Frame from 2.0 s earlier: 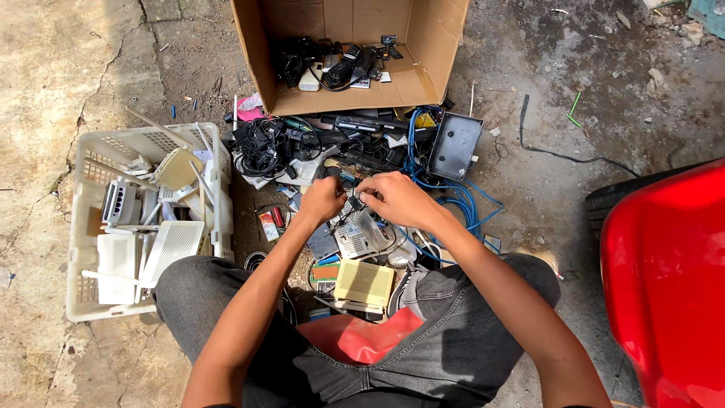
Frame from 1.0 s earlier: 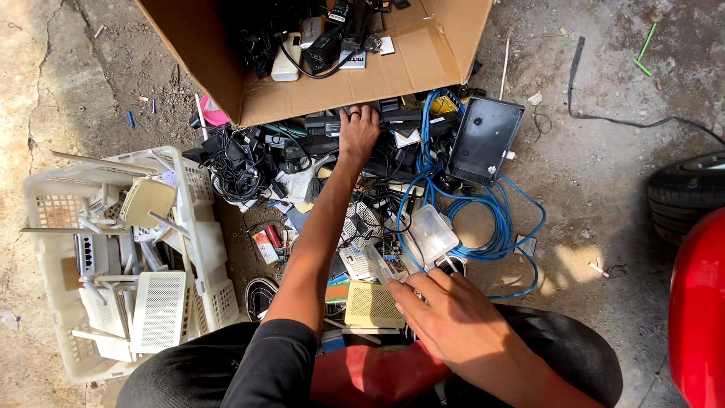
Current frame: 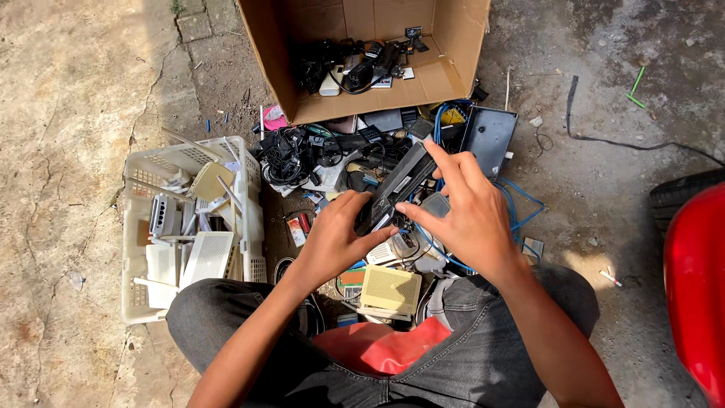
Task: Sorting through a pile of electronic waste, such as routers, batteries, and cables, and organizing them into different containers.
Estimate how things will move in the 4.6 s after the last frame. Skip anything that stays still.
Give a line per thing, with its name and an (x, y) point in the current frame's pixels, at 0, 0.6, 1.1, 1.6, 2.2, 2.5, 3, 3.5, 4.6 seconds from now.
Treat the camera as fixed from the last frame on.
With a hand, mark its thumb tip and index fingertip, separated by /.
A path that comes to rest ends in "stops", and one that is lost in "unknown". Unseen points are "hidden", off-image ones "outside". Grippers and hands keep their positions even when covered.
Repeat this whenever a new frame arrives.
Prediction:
long black laptop battery: (397, 188) (359, 173) (342, 183) (351, 195) (334, 209) (337, 217) (363, 173) (349, 184) (366, 174)
left hand: (396, 233)/(374, 200) (369, 226)/(363, 202) (341, 186)/(366, 206) (359, 192)/(377, 220) (344, 196)/(361, 238) (345, 203)/(392, 240) (382, 233)/(367, 188) (366, 233)/(368, 187) (350, 204)/(365, 183)
right hand: (403, 208)/(428, 146) (424, 169)/(425, 137) (385, 215)/(376, 168) (380, 196)/(433, 120) (362, 228)/(365, 189) (359, 223)/(356, 201) (386, 187)/(385, 179) (383, 194)/(383, 176) (391, 195)/(387, 176)

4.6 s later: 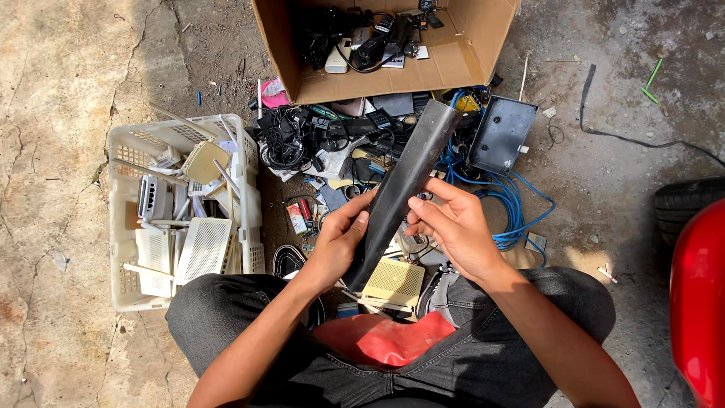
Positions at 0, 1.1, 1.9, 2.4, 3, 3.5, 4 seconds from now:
long black laptop battery: (401, 195) (392, 192) (409, 187) (413, 174) (388, 192) (410, 192) (435, 183)
left hand: (366, 211)/(383, 188) (394, 229)/(391, 200) (412, 257)/(393, 187) (404, 242)/(389, 191) (366, 251)/(409, 220) (401, 260)/(412, 249) (401, 273)/(411, 245)
right hand: (413, 205)/(408, 181) (406, 197)/(397, 186) (406, 206)/(402, 186) (418, 193)/(413, 174) (410, 204)/(412, 175) (416, 195)/(404, 190) (441, 179)/(429, 179)

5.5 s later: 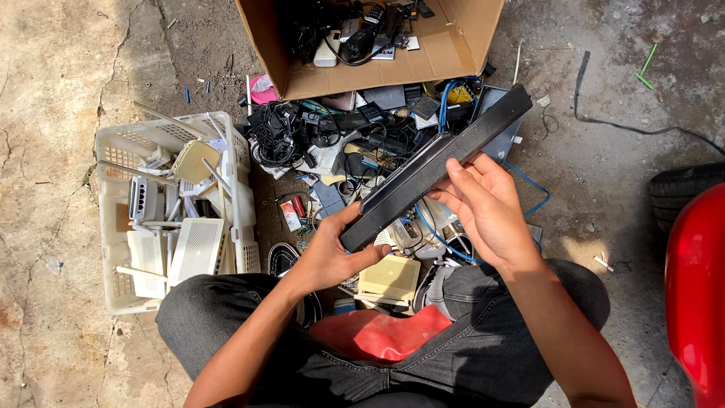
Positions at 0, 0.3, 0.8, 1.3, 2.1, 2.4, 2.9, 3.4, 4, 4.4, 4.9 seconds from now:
long black laptop battery: (435, 168) (431, 167) (429, 174) (436, 165) (413, 169) (365, 177) (385, 193) (354, 150) (349, 77) (346, 46) (345, 28)
left hand: (390, 246)/(383, 228) (384, 240)/(380, 229) (387, 243)/(388, 229) (386, 243)/(380, 218) (377, 246)/(378, 193) (374, 242)/(371, 224) (403, 247)/(400, 249) (389, 200)/(372, 198) (370, 170)/(352, 144) (359, 137)/(357, 128) (356, 128)/(359, 123)
right hand: (450, 163)/(442, 154) (448, 165)/(439, 154) (447, 166)/(434, 151) (443, 168)/(440, 150) (422, 179)/(421, 161) (394, 204)/(397, 175) (389, 197)/(385, 183) (358, 167)/(364, 146) (341, 106)/(362, 81) (341, 61)/(353, 56) (352, 54)/(359, 41)

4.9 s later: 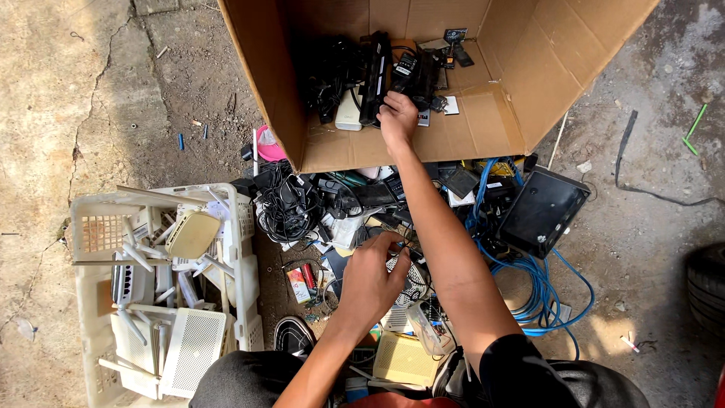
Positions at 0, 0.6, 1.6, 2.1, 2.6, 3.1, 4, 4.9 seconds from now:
long black laptop battery: (375, 78) (378, 93) stops
black power adapter with thin cable: hidden hidden hidden (306, 183) (306, 183) (305, 188) (442, 321) (413, 346)
left hand: (404, 252)/(405, 240) (390, 300)/(388, 283) (374, 289)/(369, 282) (322, 230)/(322, 229) (328, 189)/(305, 180) (346, 215)/(318, 191) outside/(460, 332) (413, 331)/(393, 292)
right hand: (380, 105)/(389, 90) (371, 211)/(356, 205) outside outside (468, 392)/(448, 369) (458, 373)/(446, 357) outside outside

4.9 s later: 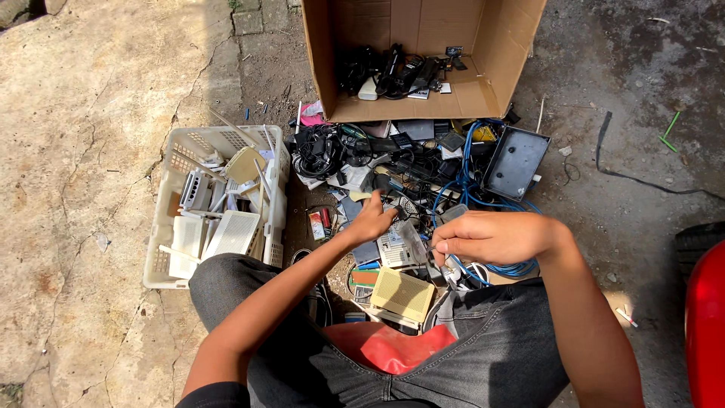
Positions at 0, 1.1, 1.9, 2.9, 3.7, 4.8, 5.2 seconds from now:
black power adapter with thin cable: (397, 215) (479, 219) (414, 205) (383, 192) (349, 210) (368, 244) (374, 243)
left hand: (398, 210)/(387, 191) (482, 213)/(490, 211) (402, 214)/(413, 200) (373, 170)/(366, 197) (320, 140)/(335, 141) (415, 228)/(405, 238) (414, 233)/(385, 239)
right hand: (436, 243)/(444, 267) (446, 157)/(433, 172) (427, 205)/(411, 194) (407, 183)/(396, 167) (428, 210)/(422, 218) (423, 197)/(417, 201) (401, 214)/(399, 205)

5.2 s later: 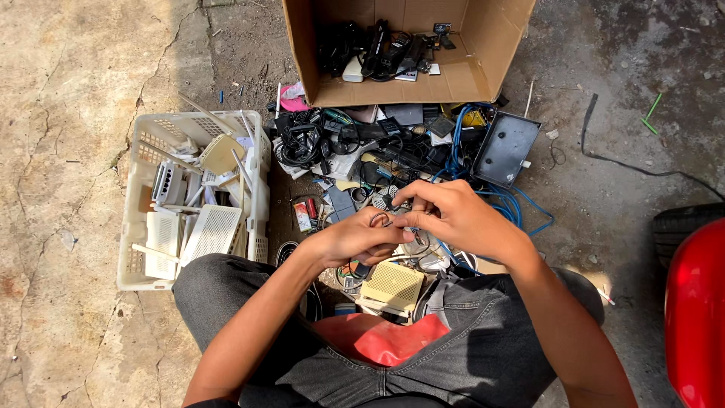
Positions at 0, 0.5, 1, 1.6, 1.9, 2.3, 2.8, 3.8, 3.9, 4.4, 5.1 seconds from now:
black power adapter with thin cable: (368, 244) (374, 210) (346, 201) (360, 219) (376, 207) (371, 242) (363, 240) (370, 234) (371, 246) (376, 231) (394, 228)
left hand: (411, 234)/(381, 242) (408, 203)/(382, 210) (325, 145)/(345, 186) (393, 192)/(369, 214) (406, 206)/(374, 219) (409, 218)/(372, 233) (411, 231)/(375, 242) (359, 183)/(411, 203) (363, 188)/(415, 209) (379, 181)/(409, 189) (392, 201)/(407, 225)
right hand: (399, 217)/(396, 206) (388, 201)/(373, 191) (393, 210)/(374, 197) (382, 226)/(379, 228) (391, 209)/(398, 210) (398, 216)/(403, 207) (397, 197)/(388, 205) (386, 196)/(372, 186) (391, 194)/(376, 191) (383, 202)/(372, 198) (415, 173)/(411, 172)

